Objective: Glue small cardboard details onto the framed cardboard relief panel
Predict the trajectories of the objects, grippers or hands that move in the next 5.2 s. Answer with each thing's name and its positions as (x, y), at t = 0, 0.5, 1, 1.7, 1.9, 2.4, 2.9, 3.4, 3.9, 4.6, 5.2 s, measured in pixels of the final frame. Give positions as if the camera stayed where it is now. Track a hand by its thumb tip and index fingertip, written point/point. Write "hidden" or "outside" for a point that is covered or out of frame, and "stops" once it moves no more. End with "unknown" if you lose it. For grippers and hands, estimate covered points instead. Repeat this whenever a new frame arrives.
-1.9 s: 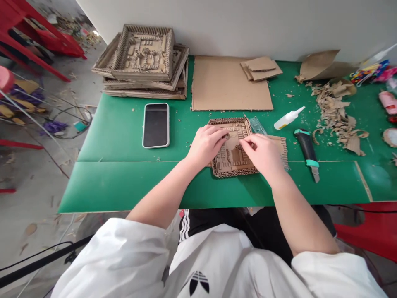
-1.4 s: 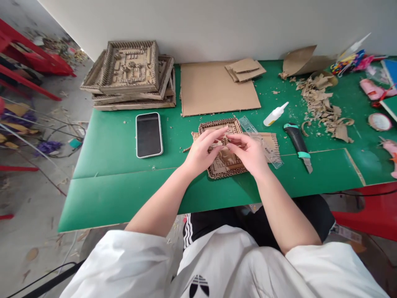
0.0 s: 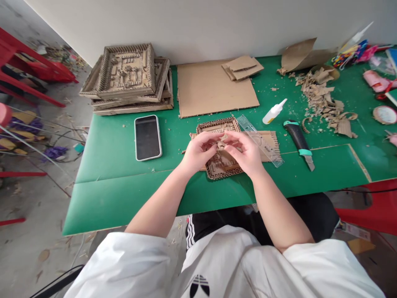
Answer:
crumpled brown cardboard scrap: (221, 143) (221, 144) (225, 146) (225, 147) (225, 145) (219, 139) hidden hidden hidden (184, 128) (180, 134)
small rolled cardboard strip: hidden hidden hidden hidden hidden (231, 142) (228, 147) (226, 146) (223, 147) (218, 147) (216, 146)
left hand: (216, 146)/(224, 135) (210, 146)/(217, 135) (225, 149)/(227, 141) (220, 147)/(225, 145) (216, 145)/(225, 141) (212, 141)/(220, 131) (200, 132)/(203, 124) (192, 130)/(196, 123) (192, 131)/(195, 124) (185, 136)/(187, 122) (206, 145)/(214, 151)
right hand: (224, 146)/(222, 133) (230, 142)/(226, 134) (228, 145)/(222, 144) (230, 145)/(225, 144) (235, 142)/(233, 142) (233, 144)/(231, 144) (232, 150)/(226, 145) (231, 144)/(222, 145) (232, 145)/(221, 145) (220, 148)/(212, 145) (221, 146)/(211, 147)

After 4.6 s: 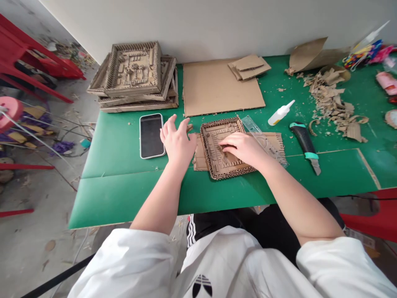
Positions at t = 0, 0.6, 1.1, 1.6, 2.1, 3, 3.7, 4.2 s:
left hand: (189, 135)/(192, 121) (210, 145)/(218, 151) (211, 146)/(218, 152) (212, 147)/(220, 152) (211, 147)/(220, 152) (213, 147)/(221, 150) (199, 135)/(209, 137) (201, 137)/(212, 138)
right hand: (223, 148)/(216, 146) (225, 147)/(215, 147) (225, 148)/(216, 147) (224, 149)/(216, 147) (228, 147)/(220, 148) (232, 149)/(221, 149) (216, 172)/(217, 146) (216, 168)/(216, 147)

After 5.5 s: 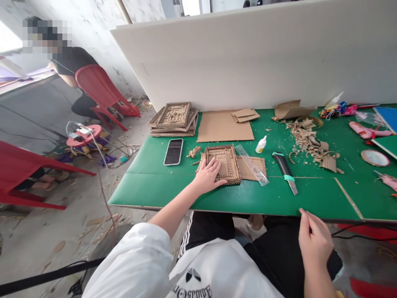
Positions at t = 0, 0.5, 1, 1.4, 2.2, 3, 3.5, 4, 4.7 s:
crumpled brown cardboard scrap: (194, 152) (194, 152) (194, 152) (194, 152) (248, 157) (269, 157) (285, 158) (289, 167) (282, 158)
left hand: (227, 181)/(222, 163) (220, 179)/(220, 170) (228, 177)/(226, 168) (222, 170)/(222, 166) (246, 153)/(248, 153) (268, 156)/(274, 151) (288, 157)/(290, 160) (292, 164)/(290, 172) (289, 163)/(291, 148)
right hand: (304, 216)/(302, 210) (297, 210)/(293, 205) (269, 173)/(263, 169) (251, 150)/(245, 150) (248, 156)/(247, 147) (272, 156)/(270, 155) (291, 155)/(285, 155) (296, 163)/(292, 164) (313, 160)/(308, 157)

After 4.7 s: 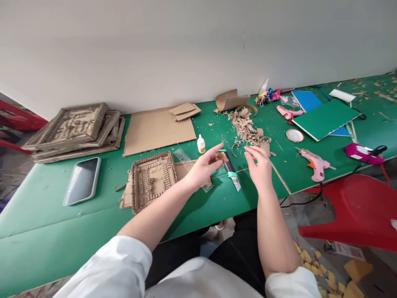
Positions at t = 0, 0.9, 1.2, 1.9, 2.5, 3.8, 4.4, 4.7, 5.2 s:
crumpled brown cardboard scrap: (220, 156) (227, 165) (226, 165) (223, 165) (227, 159) (226, 163) (228, 164) (229, 161) (225, 160)
left hand: (222, 162)/(224, 145) (226, 166)/(230, 165) (219, 164)/(222, 167) (229, 167)/(225, 148) (225, 162)/(226, 157) (226, 161)/(224, 159) (228, 166)/(230, 163) (230, 170)/(233, 158) (226, 160)/(227, 156)
right hand: (246, 153)/(243, 149) (228, 161)/(226, 163) (249, 155)/(247, 156) (225, 164)/(219, 163) (225, 165)/(228, 154) (228, 169)/(225, 154) (228, 167)/(225, 158) (232, 163)/(232, 153) (228, 166)/(223, 152)

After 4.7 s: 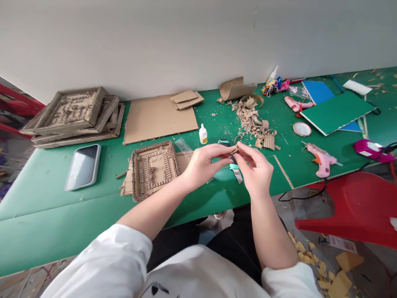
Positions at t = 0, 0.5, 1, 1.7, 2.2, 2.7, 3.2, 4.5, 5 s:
crumpled brown cardboard scrap: (234, 151) (230, 150) (230, 153) (232, 162) (233, 159) (234, 160) (230, 162) (231, 158) (228, 158)
left hand: (233, 161)/(238, 149) (230, 151)/(231, 147) (231, 153)/(233, 149) (234, 161)/(237, 146) (232, 158)/(238, 149) (232, 163)/(238, 143) (232, 162)/(234, 141) (233, 155)/(229, 159) (229, 150)/(224, 152)
right hand: (236, 155)/(236, 143) (232, 157)/(227, 142) (230, 157)/(228, 147) (223, 165)/(223, 155) (226, 165)/(231, 148) (229, 163)/(229, 152) (225, 165)/(222, 153) (230, 160)/(227, 154) (225, 164)/(224, 147)

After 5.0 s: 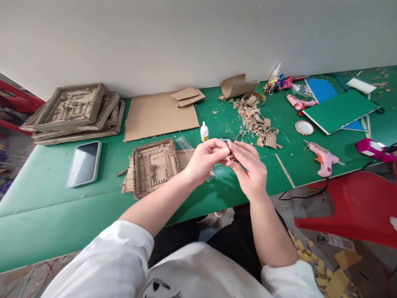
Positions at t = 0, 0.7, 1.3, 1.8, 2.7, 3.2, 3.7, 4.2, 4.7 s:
crumpled brown cardboard scrap: (230, 156) (238, 162) (236, 162) (234, 164) (238, 158) (239, 159) (236, 161) (237, 158) (235, 156)
left hand: (231, 148)/(226, 150) (237, 160)/(230, 148) (237, 163)/(232, 145) (236, 166)/(230, 151) (240, 162)/(232, 157) (239, 160)/(229, 141) (237, 161)/(230, 146) (236, 158)/(234, 140) (240, 161)/(235, 141)
right hand: (227, 163)/(227, 145) (233, 165)/(234, 152) (233, 161)/(230, 156) (232, 167)/(226, 157) (232, 161)/(236, 152) (234, 160)/(235, 150) (230, 163)/(230, 153) (232, 162)/(234, 148) (232, 159)/(232, 147)

